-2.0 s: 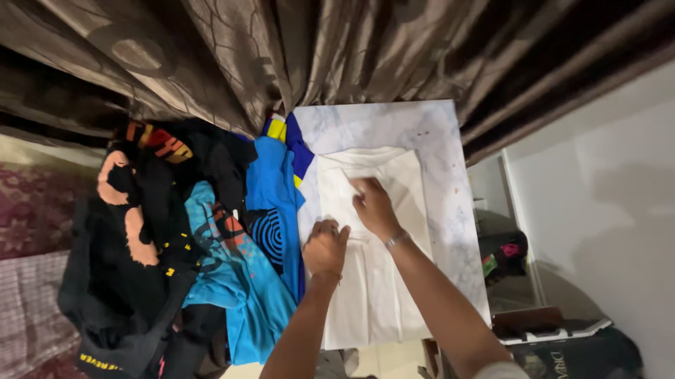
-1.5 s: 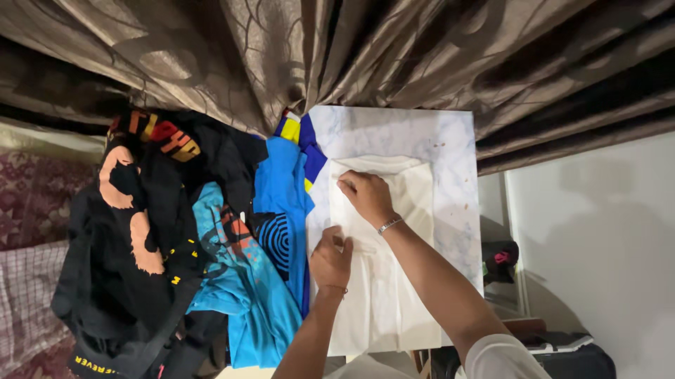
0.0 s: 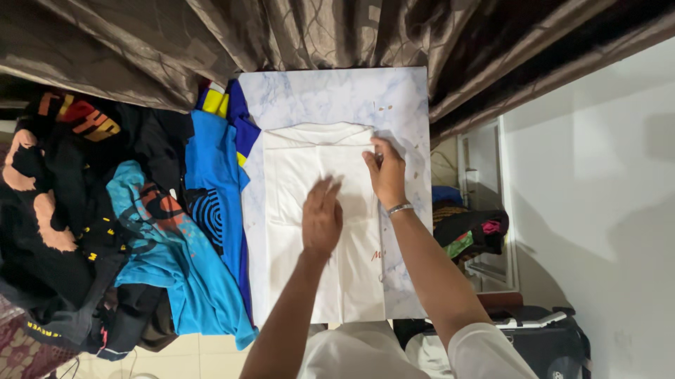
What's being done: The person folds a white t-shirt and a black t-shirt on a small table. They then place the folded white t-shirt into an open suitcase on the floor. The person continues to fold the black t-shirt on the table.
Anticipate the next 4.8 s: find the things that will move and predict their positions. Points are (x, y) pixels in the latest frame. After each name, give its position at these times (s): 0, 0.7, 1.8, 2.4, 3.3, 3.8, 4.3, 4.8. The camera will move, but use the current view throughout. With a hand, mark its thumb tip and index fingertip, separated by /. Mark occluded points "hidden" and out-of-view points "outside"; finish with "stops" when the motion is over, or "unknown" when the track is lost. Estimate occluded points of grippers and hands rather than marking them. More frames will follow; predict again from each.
white printed t-shirt: (324, 223) (327, 222) (332, 225) (330, 230) (322, 228) (325, 230) (316, 203) (320, 200)
left hand: (336, 204)/(339, 184) (302, 261)/(296, 260) (280, 323)/(277, 319) (284, 328)/(280, 321) (302, 297)/(303, 282) (297, 210)/(280, 184) (292, 160)/(273, 131) (271, 213)/(258, 190)
right hand: (365, 154)/(373, 143) (363, 189)/(369, 171) (313, 298)/(321, 288) (319, 322)/(326, 309) (306, 205)/(300, 189) (320, 198)/(325, 168) (311, 151)/(316, 120) (364, 152)/(376, 123)

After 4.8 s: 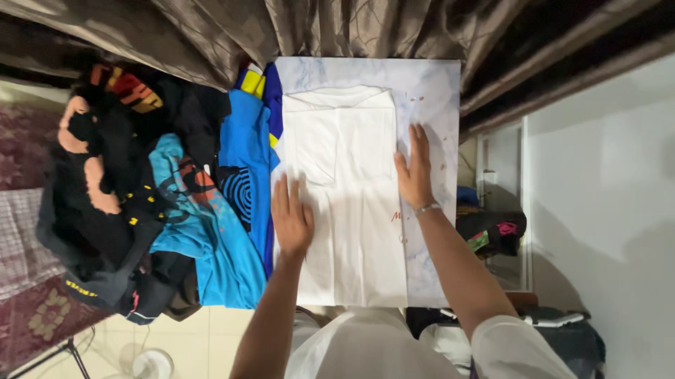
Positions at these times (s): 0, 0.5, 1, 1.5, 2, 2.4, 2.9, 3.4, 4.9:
white printed t-shirt: (345, 198) (345, 198) (358, 194) (354, 214) (352, 230) (350, 226) (347, 202) (349, 200) (356, 221)
left hand: (304, 204)/(295, 180) (308, 336)/(308, 320) (317, 311)/(308, 305) (309, 363)/(302, 348) outside/(306, 369) (304, 374)/(298, 367) (301, 304)/(283, 283) (302, 330)/(306, 313) (292, 276)/(294, 272)
right hand: (397, 153)/(412, 126) (402, 293)/(410, 276) (392, 313)/(404, 304) (397, 352)/(409, 333) outside/(397, 363) (409, 359)/(413, 346) (393, 291)/(406, 270) (398, 322)/(393, 308) (418, 280)/(419, 268)

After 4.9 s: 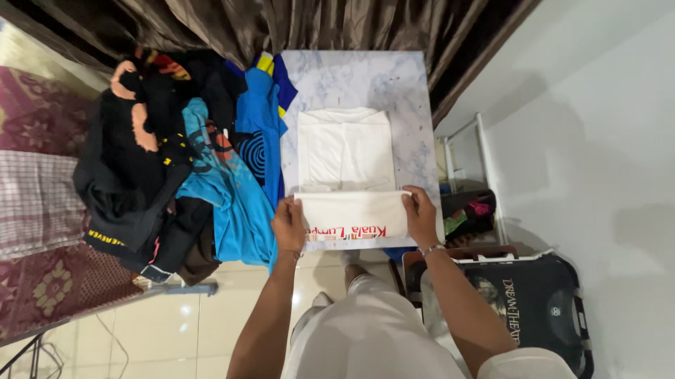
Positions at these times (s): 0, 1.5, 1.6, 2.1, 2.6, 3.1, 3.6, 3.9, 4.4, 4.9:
white printed t-shirt: (347, 177) (343, 155) (343, 156) (351, 128) (371, 147) (325, 228) (328, 235) (327, 213) (335, 198) (338, 193)
left hand: (297, 202)/(297, 202) (296, 135)/(291, 127) (292, 134)/(282, 117) (305, 92)/(303, 77) (309, 174)/(300, 149) (265, 307)/(264, 294) (287, 287)/(288, 274) (300, 250)/(275, 237) (293, 210)/(286, 212) (285, 168)/(281, 166)
right hand: (404, 196)/(404, 189) (386, 125)/(390, 113) (387, 122)/(391, 105) (397, 104)/(401, 94) (374, 197)/(375, 188) (275, 259)/(274, 230) (347, 261)/(345, 244) (365, 194)/(366, 181) (355, 154)/(363, 151) (372, 150)/(376, 145)

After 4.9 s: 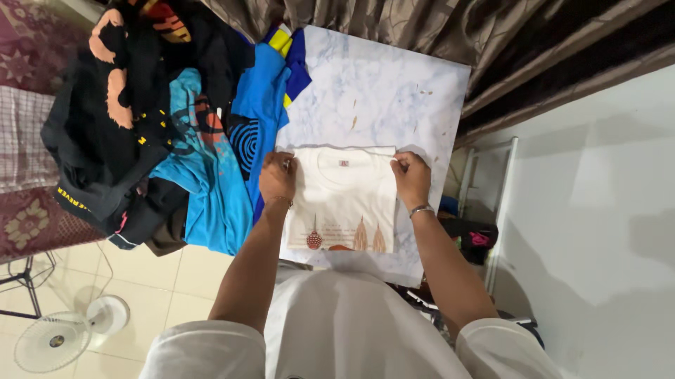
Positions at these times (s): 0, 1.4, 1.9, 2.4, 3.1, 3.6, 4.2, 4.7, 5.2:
white printed t-shirt: (343, 200) (342, 187) (345, 191) (344, 191) (350, 253) outside outside (463, 365) (472, 340)
left hand: (292, 160)/(288, 156) (313, 176)/(293, 151) (300, 163)/(287, 143) (296, 151)/(294, 147) (304, 193)/(312, 180) (446, 334)/(455, 323) (490, 366)/(494, 361) (489, 321)/(493, 316) (499, 301)/(507, 294)
right hand: (392, 161)/(397, 157) (373, 169)/(382, 147) (387, 155)/(397, 135) (405, 169)/(411, 157) (425, 291)/(425, 284) outside outside outside outside

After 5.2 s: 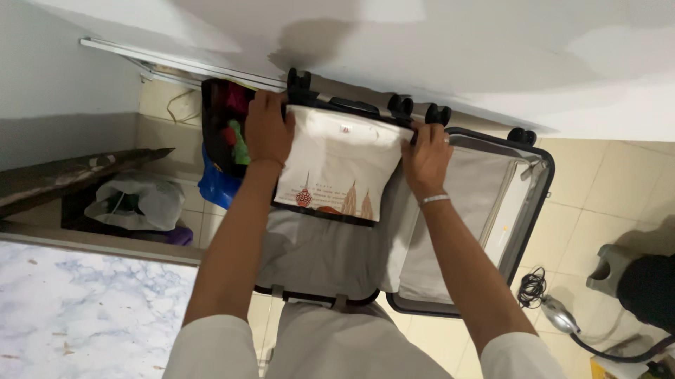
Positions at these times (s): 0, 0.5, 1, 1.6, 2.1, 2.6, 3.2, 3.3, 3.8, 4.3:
white printed t-shirt: (340, 164) (338, 130) (340, 116) (343, 105) (340, 102) (342, 107) (340, 110) (340, 110) (341, 95) (380, 233)
left hand: (292, 113)/(284, 96) (330, 126)/(319, 98) (323, 147)/(306, 119) (325, 121)/(304, 93) (325, 107)/(315, 78) (326, 109)/(305, 78) (316, 134)/(294, 107) (317, 130)/(296, 102) (315, 132)/(291, 101) (302, 148)/(277, 121)
right hand: (402, 144)/(410, 130) (356, 144)/(377, 114) (343, 160)/(365, 132) (353, 125)/(380, 98) (337, 123)/(351, 92) (356, 118)/(381, 97) (355, 133)/(385, 112) (356, 129)/(386, 108) (348, 142)/(380, 117) (347, 150)/(375, 124)

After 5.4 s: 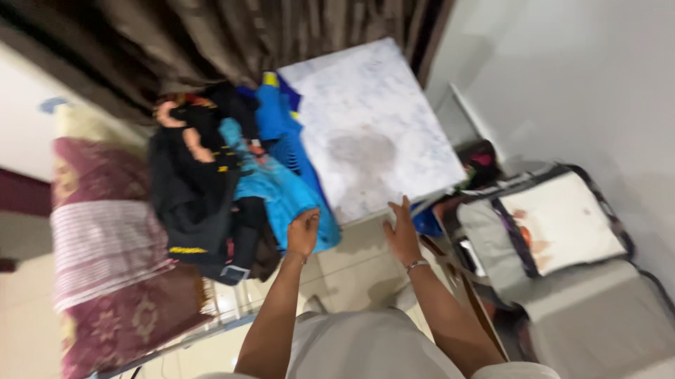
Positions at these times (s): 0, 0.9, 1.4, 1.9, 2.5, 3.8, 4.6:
black t-shirt with peach and red print: hidden (184, 131) (216, 119) (286, 158) (295, 225) (352, 317) (361, 289)
left hand: (316, 218)/(318, 212) (221, 167)/(200, 153) (259, 158)/(258, 152) (250, 174)/(257, 175) (251, 225)/(257, 207) (322, 301)/(319, 293) (328, 266)/(324, 250)
right hand: (386, 224)/(390, 205) (304, 208)/(304, 199) (286, 149)/(285, 155) (283, 157)/(292, 149) (329, 227)/(330, 228) (333, 317)/(330, 292) (409, 247)/(403, 226)

